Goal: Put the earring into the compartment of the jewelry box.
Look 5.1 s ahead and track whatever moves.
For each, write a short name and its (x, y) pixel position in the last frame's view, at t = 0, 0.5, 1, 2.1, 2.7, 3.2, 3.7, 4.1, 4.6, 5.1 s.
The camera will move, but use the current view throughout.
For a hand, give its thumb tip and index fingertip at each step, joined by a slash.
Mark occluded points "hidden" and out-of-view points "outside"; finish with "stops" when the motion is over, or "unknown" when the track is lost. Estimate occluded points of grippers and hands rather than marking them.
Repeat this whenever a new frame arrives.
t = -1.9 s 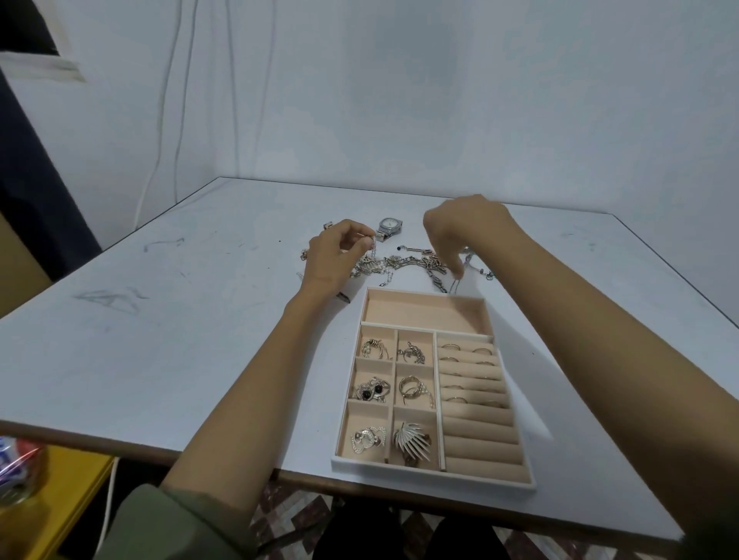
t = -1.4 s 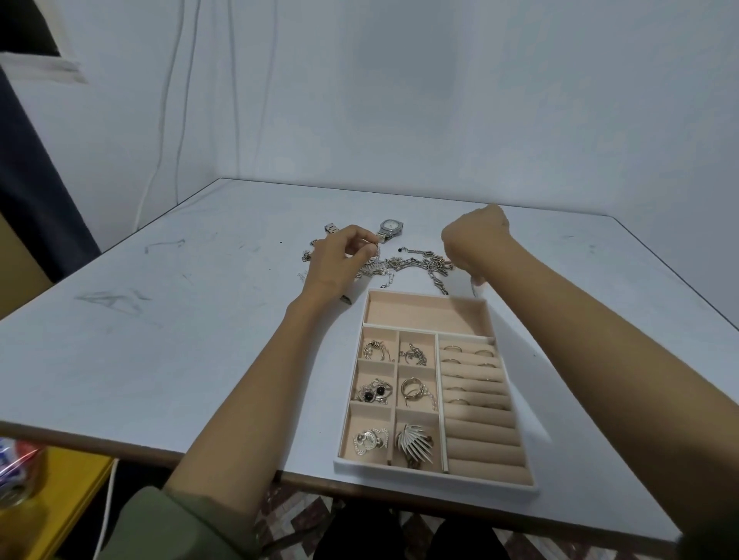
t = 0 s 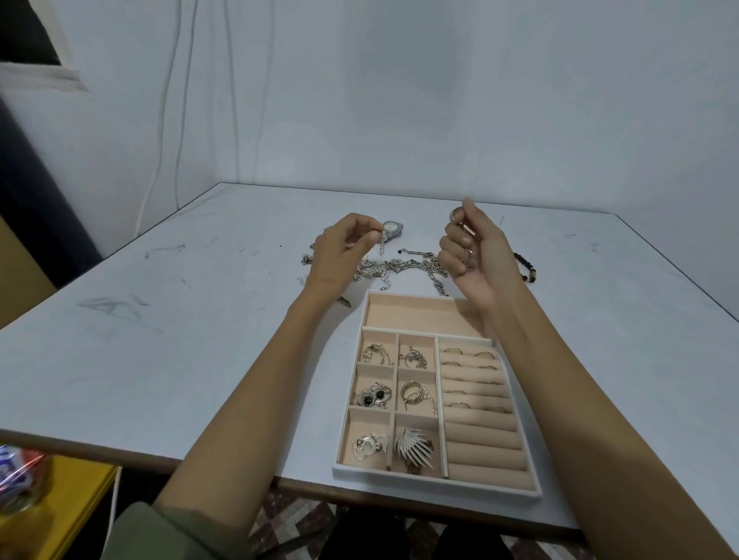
dangling silver earring: (382, 242) (393, 239) (395, 247) (372, 436) (367, 442) stops
large silver wire earring: (470, 257) (483, 259) (472, 259) (473, 293) (434, 324) (398, 353) (407, 371) (415, 385) (418, 394) (416, 399)
left hand: (377, 234)/(380, 231) (386, 231)/(390, 227) (388, 244)/(393, 236) (379, 430)/(377, 417) (330, 339)/(342, 321) (336, 352)/(345, 331) (337, 356)/(347, 338) stops
right hand: (460, 202)/(459, 223) (480, 207)/(471, 200) (471, 210)/(440, 194) (458, 239)/(428, 231) (401, 271)/(379, 286) (394, 371)/(380, 372) (434, 368)/(418, 388) (431, 370)/(400, 384) (425, 359)/(397, 377) (417, 390)/(398, 384)

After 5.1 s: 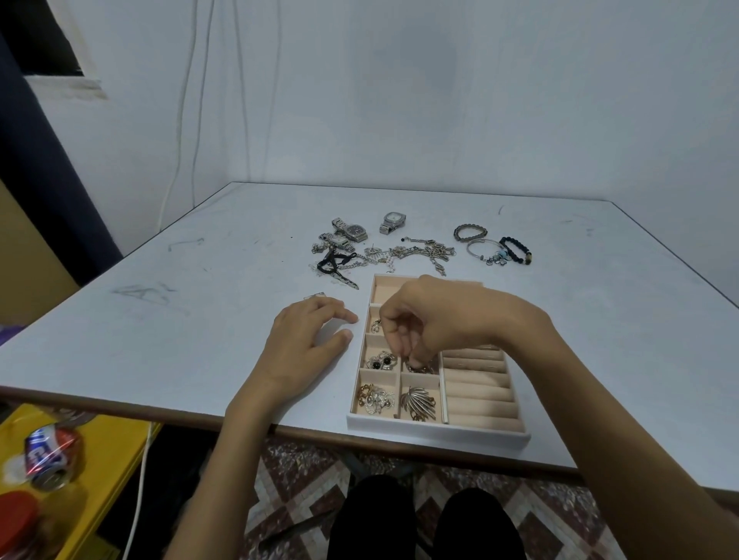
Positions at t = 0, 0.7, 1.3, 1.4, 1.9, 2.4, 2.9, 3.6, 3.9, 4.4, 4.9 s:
silver bracelet with black stone: hidden (440, 269) (404, 270) (399, 271) (429, 269) (432, 265) (435, 265) (440, 263) (440, 250) (439, 219) (434, 236)
silver hoop earring: hidden hidden hidden hidden hidden hidden hidden (371, 235) (369, 227) (370, 250) (379, 277)
left hand: (348, 329)/(357, 317) (348, 328)/(357, 317) (349, 324)/(358, 316) (347, 321)/(357, 314) (358, 263)/(361, 259) (364, 236)/(370, 233) (369, 240)/(362, 250) (368, 235)/(365, 236) (370, 228)/(366, 229) (366, 250)/(361, 249) (377, 281)/(381, 271)
right hand: (420, 354)/(402, 349) (431, 256)/(425, 253) (403, 271)/(393, 272) (410, 269)/(402, 270) (434, 236)/(430, 237) (423, 273)/(421, 271) (423, 274)/(433, 269) (423, 240)/(425, 245) (450, 262)/(425, 247) (450, 229)/(429, 222) (429, 249)/(428, 238)

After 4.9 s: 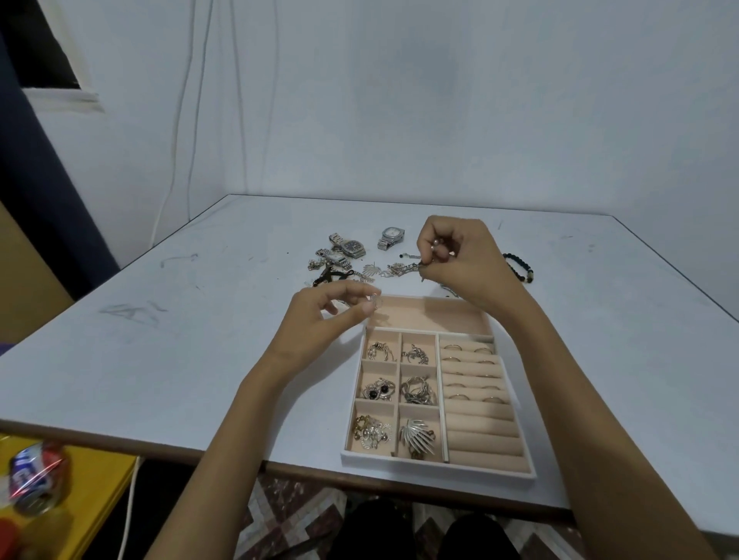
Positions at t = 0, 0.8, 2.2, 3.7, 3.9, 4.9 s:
silver bracelet with black stone: (433, 257) (431, 300) (417, 350) stops
silver hoop earring: (376, 299) (382, 378) (379, 384) stops
spiky silver fan earring: (372, 270) (372, 270) (372, 270) hidden hidden (362, 248)
left hand: (374, 305)/(378, 293) (390, 371)/(388, 364) (341, 327)/(354, 315) (364, 255)/(366, 253) (369, 257)/(374, 259) (358, 238)/(363, 238)
right hand: (428, 271)/(427, 261) (427, 311)/(429, 299) (404, 332)/(407, 332) (438, 295)/(434, 299) (438, 287)/(436, 292) (385, 272)/(385, 269)

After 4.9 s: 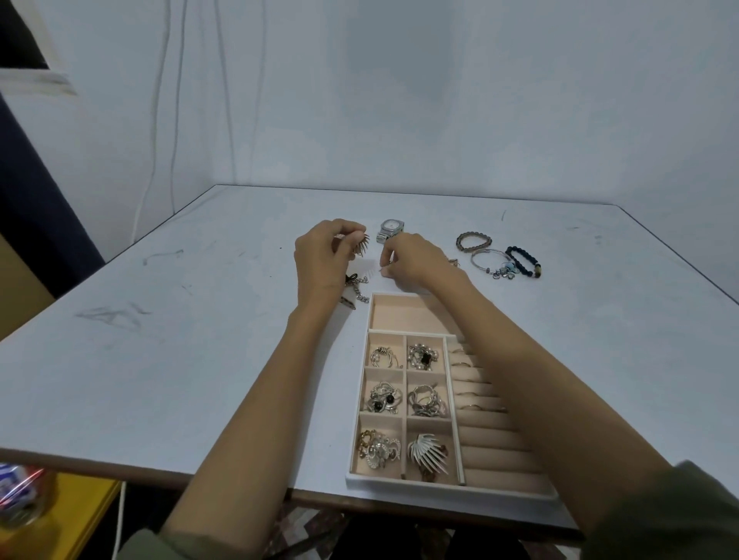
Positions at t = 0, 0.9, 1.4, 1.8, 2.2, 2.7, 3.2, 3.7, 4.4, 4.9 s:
spiky silver fan earring: (361, 244) (368, 254) (386, 287) (383, 317) (389, 348) (386, 354) stops
small silver earring: hidden (418, 268) (430, 272) (437, 296) (432, 315) (426, 321) (424, 328) (422, 347) (419, 356) hidden
left hand: (357, 233)/(362, 232) (367, 244)/(365, 242) (384, 280)/(381, 267) (377, 303)/(379, 291) (389, 330)/(388, 327) (390, 341)/(390, 336) (371, 321)/(382, 309) (352, 324)/(349, 299) stops
right hand: (386, 268)/(385, 265) (420, 262)/(422, 259) (432, 278)/(429, 267) (440, 297)/(435, 285) (434, 317)/(427, 304) (427, 322)/(423, 310) (424, 330)/(423, 319) (419, 344)/(421, 335) (422, 356)/(419, 350) (420, 286)/(415, 277)

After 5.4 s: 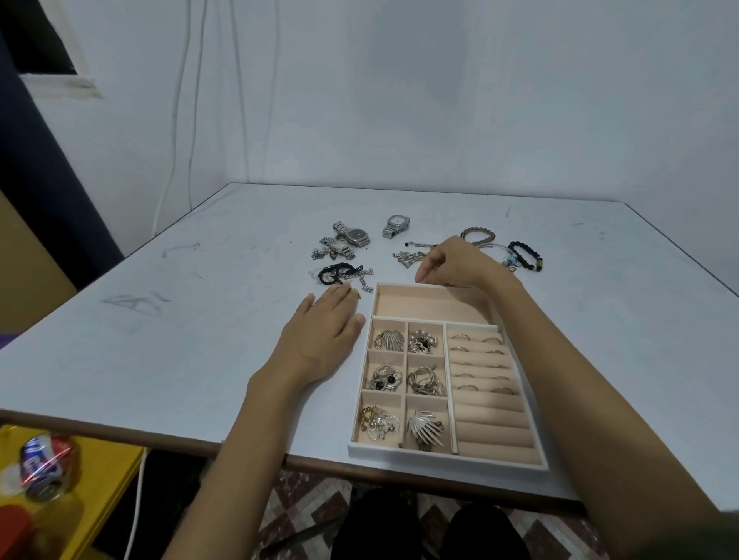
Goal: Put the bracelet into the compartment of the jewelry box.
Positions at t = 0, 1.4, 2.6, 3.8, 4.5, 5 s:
thin ring: (417, 281) (419, 266) (458, 334) (504, 403) stops
black cord bracelet: (338, 272) (351, 245) (380, 321) (358, 304) (359, 306) (364, 310)
left hand: (358, 312)/(356, 286) (347, 240)/(350, 234) (378, 309)/(381, 304) (352, 293)/(356, 289) (356, 295)/(358, 291) (358, 304)/(368, 292)
right hand: (425, 282)/(417, 281) (423, 275)/(427, 266) (454, 341)/(465, 334) (502, 407)/(507, 406) (505, 398)/(515, 388) (529, 375)/(527, 340)

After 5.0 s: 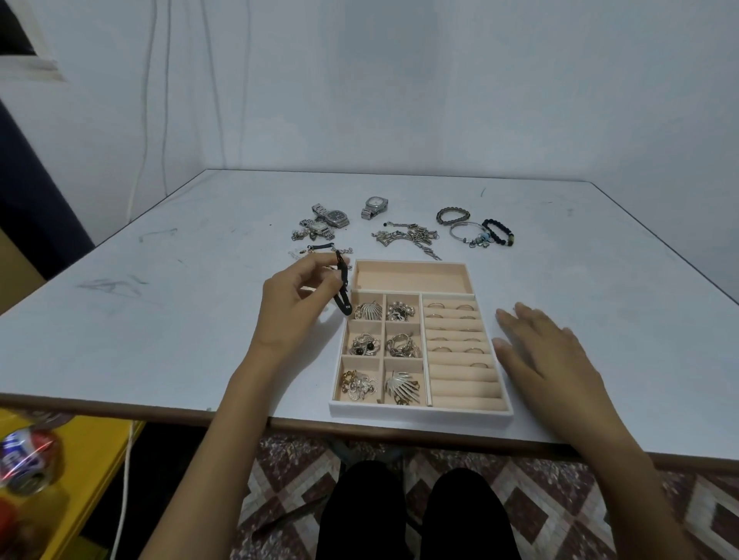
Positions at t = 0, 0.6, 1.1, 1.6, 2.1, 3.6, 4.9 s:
black cord bracelet: (343, 284) (365, 329) (368, 341) (372, 344) (368, 345) (362, 344) (362, 344)
black and silver chain bracelet: (324, 247) (324, 247) (324, 247) (324, 247) (324, 247) (324, 247) (300, 204)
left hand: (336, 276)/(346, 265) (369, 314)/(371, 313) (365, 327)/(381, 328) (385, 322)/(376, 331) (370, 329)/(377, 330) (315, 238)/(317, 240) (292, 210)/(298, 211)
right hand: (499, 337)/(497, 307) (497, 336)/(496, 305) (497, 337)/(496, 305) (497, 337)/(496, 304) (496, 337)/(495, 304) (495, 335)/(497, 302) (385, 226)/(381, 221)

